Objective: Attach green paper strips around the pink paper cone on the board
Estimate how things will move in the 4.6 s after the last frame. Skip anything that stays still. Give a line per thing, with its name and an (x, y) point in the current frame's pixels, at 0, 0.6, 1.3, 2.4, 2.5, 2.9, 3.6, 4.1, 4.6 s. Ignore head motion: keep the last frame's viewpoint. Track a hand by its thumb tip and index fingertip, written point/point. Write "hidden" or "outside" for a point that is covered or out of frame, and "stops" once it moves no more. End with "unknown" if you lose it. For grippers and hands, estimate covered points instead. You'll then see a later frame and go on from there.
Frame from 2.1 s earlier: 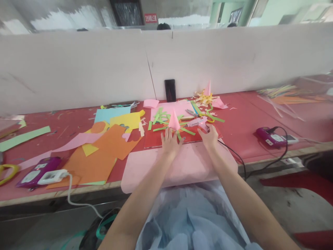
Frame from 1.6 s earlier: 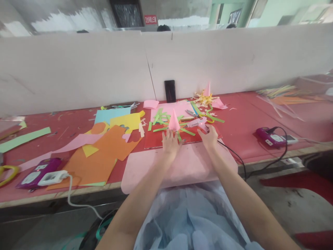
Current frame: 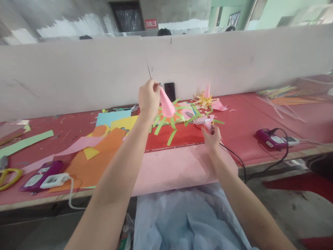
pink paper cone with green strips: (166, 105) (171, 117) (173, 124) stops
pink hot glue gun: (206, 121) (207, 121) (206, 121) (203, 123) (202, 123) (199, 125) stops
left hand: (159, 85)/(161, 87) (168, 102)/(170, 103) (172, 110)/(173, 111) (160, 130)/(160, 125) (163, 130)/(165, 129) (181, 142)/(177, 135) (168, 138)/(169, 134) (176, 139)/(175, 135) (180, 141)/(178, 138)
right hand: (203, 127)/(209, 124) (205, 127)/(211, 125) (204, 127)/(210, 125) (202, 128)/(208, 125) (201, 129)/(206, 125) (199, 131)/(203, 127) stops

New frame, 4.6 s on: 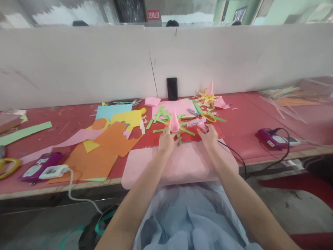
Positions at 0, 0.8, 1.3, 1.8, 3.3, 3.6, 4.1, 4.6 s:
left hand: (180, 137)/(178, 134) (180, 140)/(177, 137) (180, 140)/(176, 138) (180, 140)/(176, 138) (178, 137)/(177, 131) (168, 134)/(171, 132) (166, 135)/(167, 134) (165, 138)/(167, 137)
right hand: (199, 128)/(203, 125) (195, 130)/(198, 127) (195, 130)/(197, 126) (195, 130)/(196, 126) (197, 129)/(203, 125) stops

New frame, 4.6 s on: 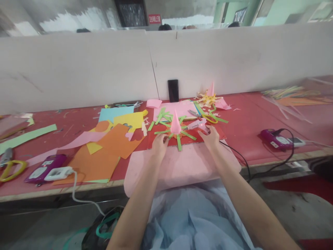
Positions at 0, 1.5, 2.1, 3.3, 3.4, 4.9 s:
left hand: (167, 139)/(169, 138) (179, 141)/(179, 133) (190, 147)/(183, 136) (169, 124)/(170, 121) (169, 118)/(169, 115) (171, 129)/(174, 128)

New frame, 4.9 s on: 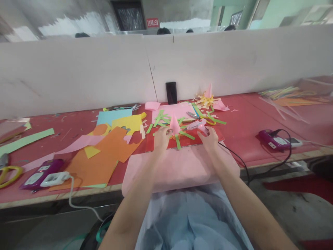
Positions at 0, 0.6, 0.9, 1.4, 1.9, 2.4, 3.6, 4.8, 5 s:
left hand: (170, 131)/(173, 130) (178, 139)/(176, 136) (178, 139)/(176, 136) (178, 141)/(177, 135) (178, 141)/(178, 137) (178, 145)/(178, 144) stops
right hand: (199, 131)/(204, 127) (198, 132)/(203, 128) (198, 132)/(203, 128) (199, 132)/(203, 128) (199, 132)/(204, 128) (196, 132)/(200, 128) (195, 132)/(196, 128) (195, 132)/(198, 128) (198, 131)/(202, 127)

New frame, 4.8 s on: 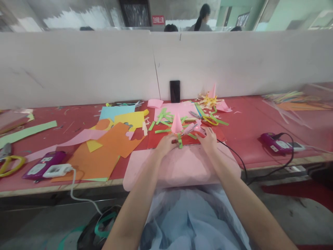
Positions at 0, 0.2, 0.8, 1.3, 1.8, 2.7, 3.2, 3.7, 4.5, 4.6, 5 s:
pink hot glue gun: (195, 126) (199, 125) (200, 124) (201, 124) (201, 124) (202, 124) (201, 124) (204, 123) stops
left hand: (179, 144)/(180, 144) (179, 144)/(180, 144) (178, 139)/(178, 129) (186, 144)/(182, 134) (190, 147)/(185, 136) (191, 147)/(185, 137) (191, 149)/(186, 138) (172, 114)/(171, 110) (174, 107)/(175, 106) (175, 108)/(176, 106) (175, 111)/(177, 109)
right hand: (197, 132)/(200, 128) (200, 131)/(204, 127) (201, 131)/(205, 126) (201, 130)/(206, 126) (201, 130)/(206, 126) (201, 131)/(206, 127) (201, 130)/(206, 127) (203, 129)/(209, 126) stops

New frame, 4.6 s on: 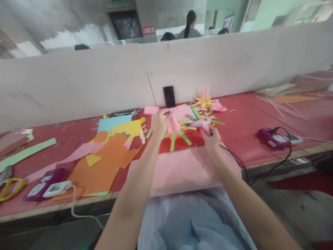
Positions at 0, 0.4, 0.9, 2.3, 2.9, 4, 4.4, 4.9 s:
pink hot glue gun: (203, 124) (201, 124) (198, 126) (194, 129) (195, 129) (192, 129) stops
left hand: (170, 113)/(171, 112) (170, 116)/(172, 114) (167, 135)/(168, 133) (179, 143)/(175, 140) (179, 144)/(176, 141) (176, 147)/(180, 146) stops
right hand: (202, 130)/(207, 127) (201, 131)/(206, 127) (199, 132)/(203, 127) (194, 135)/(198, 132) (195, 135)/(199, 131) (194, 134)/(195, 130) stops

